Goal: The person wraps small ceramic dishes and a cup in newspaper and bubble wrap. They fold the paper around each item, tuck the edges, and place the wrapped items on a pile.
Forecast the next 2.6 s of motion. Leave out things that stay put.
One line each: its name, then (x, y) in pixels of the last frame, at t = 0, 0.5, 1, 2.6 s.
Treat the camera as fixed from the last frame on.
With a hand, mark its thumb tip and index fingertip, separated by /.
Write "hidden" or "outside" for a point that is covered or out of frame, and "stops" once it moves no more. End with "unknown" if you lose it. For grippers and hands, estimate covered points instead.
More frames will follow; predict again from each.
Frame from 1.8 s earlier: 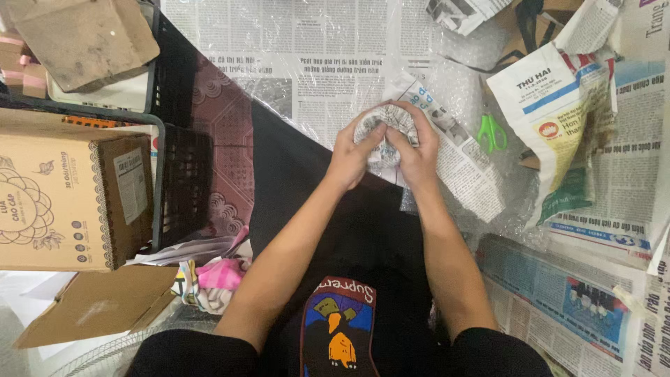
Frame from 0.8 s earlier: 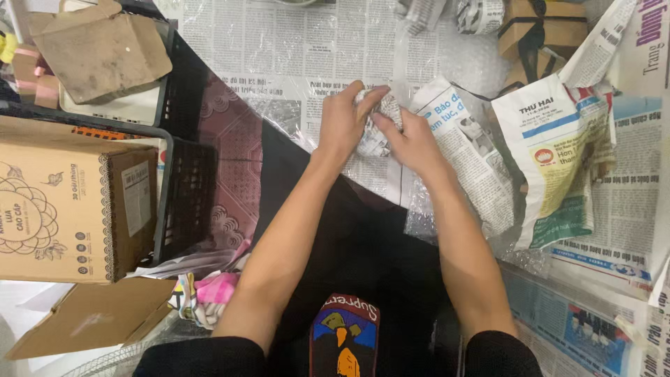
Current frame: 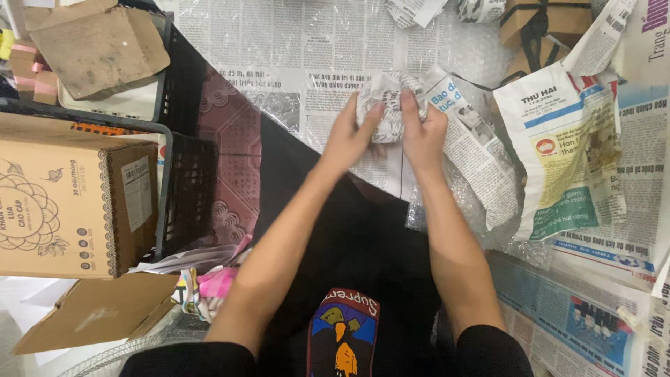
newspaper-wrapped dish: (387, 108) (387, 108) (385, 81) hidden
small newspaper piece: (417, 10) (417, 10) (417, 10) outside
left hand: (383, 104)/(369, 82) (376, 99)/(380, 90) (381, 74)/(382, 66) (371, 37)/(372, 38)
right hand: (406, 99)/(396, 106) (397, 105)/(394, 97) (407, 83)/(392, 90) unknown

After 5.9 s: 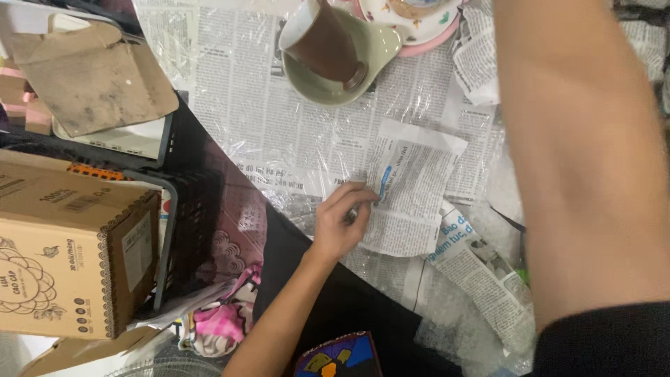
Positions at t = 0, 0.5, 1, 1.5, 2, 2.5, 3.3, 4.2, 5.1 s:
blue and white ceramic cup: hidden hidden hidden (408, 228) (402, 236) (385, 271) (372, 274) stops
small newspaper piece: (410, 188) (414, 189) (405, 200) (401, 198) (390, 203) (377, 238) (375, 246) (371, 241) (367, 242)
left hand: (364, 202)/(373, 196) (367, 201)/(371, 188) (367, 216)/(372, 203) (376, 242)/(362, 197) (352, 255)/(355, 240) (344, 279)/(352, 264) (369, 294)/(327, 243) (345, 275)/(350, 258) (357, 256)/(355, 235)

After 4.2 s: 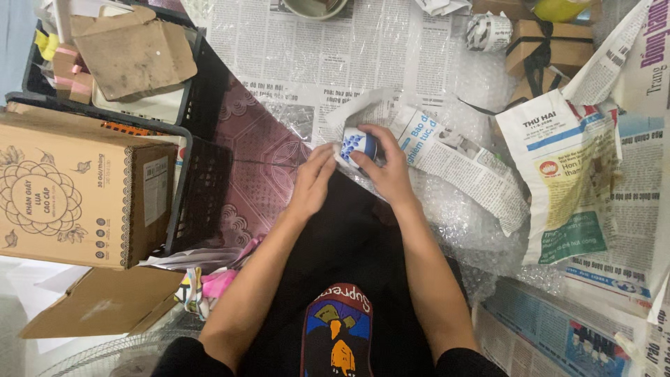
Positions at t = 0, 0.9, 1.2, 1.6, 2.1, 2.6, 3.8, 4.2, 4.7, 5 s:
small newspaper piece: (354, 117) (352, 124) (358, 122) (359, 131) (364, 134) (363, 138) (358, 139) (355, 138) (355, 149) (354, 148)
left hand: (335, 161)/(339, 150) (345, 149)/(342, 127) (338, 157)/(335, 132) (345, 150)/(336, 152) (361, 182)/(355, 149) (362, 170)/(361, 159) (364, 163)/(357, 131) (359, 159)/(347, 133) (343, 132)/(351, 127) (350, 128)/(353, 126)
right hand: (351, 154)/(361, 128) (350, 156)/(364, 127) (352, 157)/(396, 106) (353, 160)/(389, 108) (355, 157)/(376, 115) (359, 157)/(374, 124) (362, 151)/(371, 131) (363, 151)/(367, 132) (369, 145)/(371, 128) (369, 145)/(369, 134)

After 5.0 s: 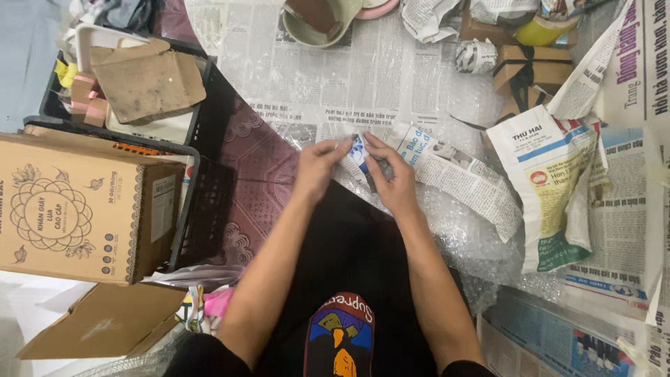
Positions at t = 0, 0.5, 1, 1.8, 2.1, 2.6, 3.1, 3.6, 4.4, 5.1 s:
small newspaper piece: (353, 162) (357, 164) (357, 161) (351, 147) (349, 145) (354, 148) (356, 154) (361, 163) (367, 144) (365, 146)
left hand: (348, 144)/(351, 143) (351, 164)/(351, 159) (351, 171)/(353, 157) (343, 166)/(331, 141) (346, 164)/(337, 140) (349, 163)/(350, 144) (348, 160)/(348, 142) (353, 160)/(354, 150) (364, 151)/(355, 133) (360, 148)/(353, 131)
right hand: (367, 158)/(367, 149) (372, 154)/(367, 148) (374, 154)/(370, 148) (371, 157)/(369, 152) (372, 155)/(370, 151) (374, 155)/(371, 151) (372, 155)/(370, 150) (376, 154)/(371, 147) (405, 179)/(415, 167) (378, 207)/(388, 191)

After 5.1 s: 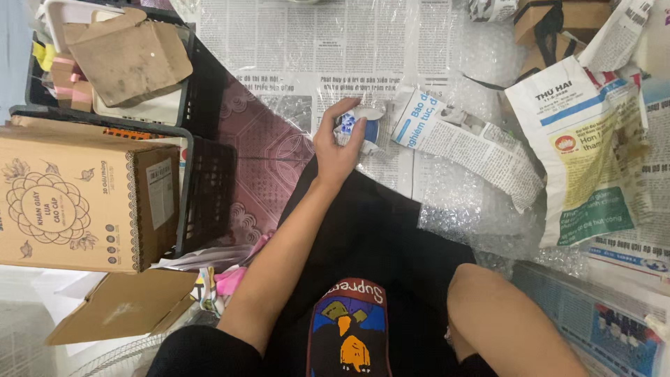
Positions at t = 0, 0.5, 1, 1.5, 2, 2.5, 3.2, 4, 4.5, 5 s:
blue and white ceramic cup: (356, 128) (358, 124) (356, 127) (357, 128) (349, 124) (346, 118) (286, 129) (205, 123) (406, 1) (428, 43)
small newspaper piece: (367, 115) (368, 111) (366, 115) (366, 115) (359, 135) (362, 131) (295, 148) (201, 156) (384, 31) (413, 82)
large newspaper sheet with red lettering: hidden hidden (411, 40) (383, 16) (450, 30) (447, 52) (381, 68) (410, 93) (409, 102) (434, 110)
left hand: (362, 119)/(352, 100) (362, 121)/(353, 102) (359, 123)/(350, 108) (374, 131)/(351, 110) (355, 113)/(344, 105) (347, 108)/(341, 103) (250, 114)/(279, 103) (156, 107)/(204, 80) outside (447, 46)/(429, 31)
right hand: (382, 190)/(393, 172) (384, 175)/(398, 155) (419, 131)/(441, 109) (407, 38)/(403, 13) (518, 13)/outside (545, 10)/(562, 20) (419, 154)/(422, 152) (394, 186)/(388, 186) (420, 204)/(401, 176) (382, 212)/(362, 189)

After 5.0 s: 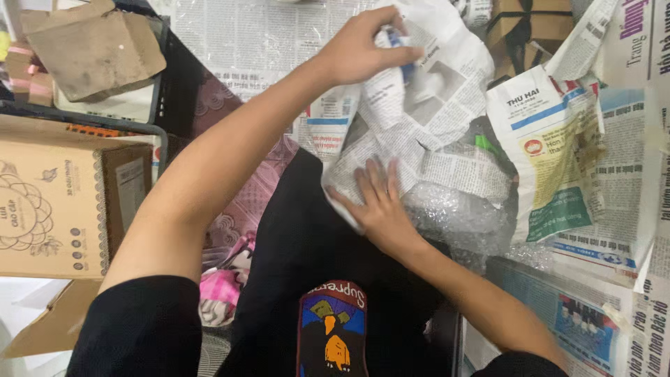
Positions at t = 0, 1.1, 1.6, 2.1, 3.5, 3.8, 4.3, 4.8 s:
blue and white ceramic cup: (396, 52) (364, 118) (320, 171) (353, 134) (369, 152) hidden hidden hidden
small newspaper piece: (383, 89) (361, 134) (324, 176) (360, 154) (363, 152) hidden hidden hidden
large newspaper sheet with red lettering: (403, 115) (368, 105) (357, 112) (353, 106) (327, 95) (320, 95) (328, 100) (363, 110)
left hand: (413, 55)/(397, 41) (369, 101)/(361, 107) (344, 145)/(351, 170) (364, 129)/(350, 116) (353, 146)/(356, 125) (348, 134)/(356, 132) (322, 203)/(325, 199) (342, 168)/(365, 162)
right hand: (356, 214)/(336, 192) (380, 221)/(375, 211) (398, 202)/(389, 198) (385, 215)/(386, 201) (344, 159)/(377, 121) (326, 174)/(360, 128) (332, 160)/(364, 131) (348, 168)/(382, 142)

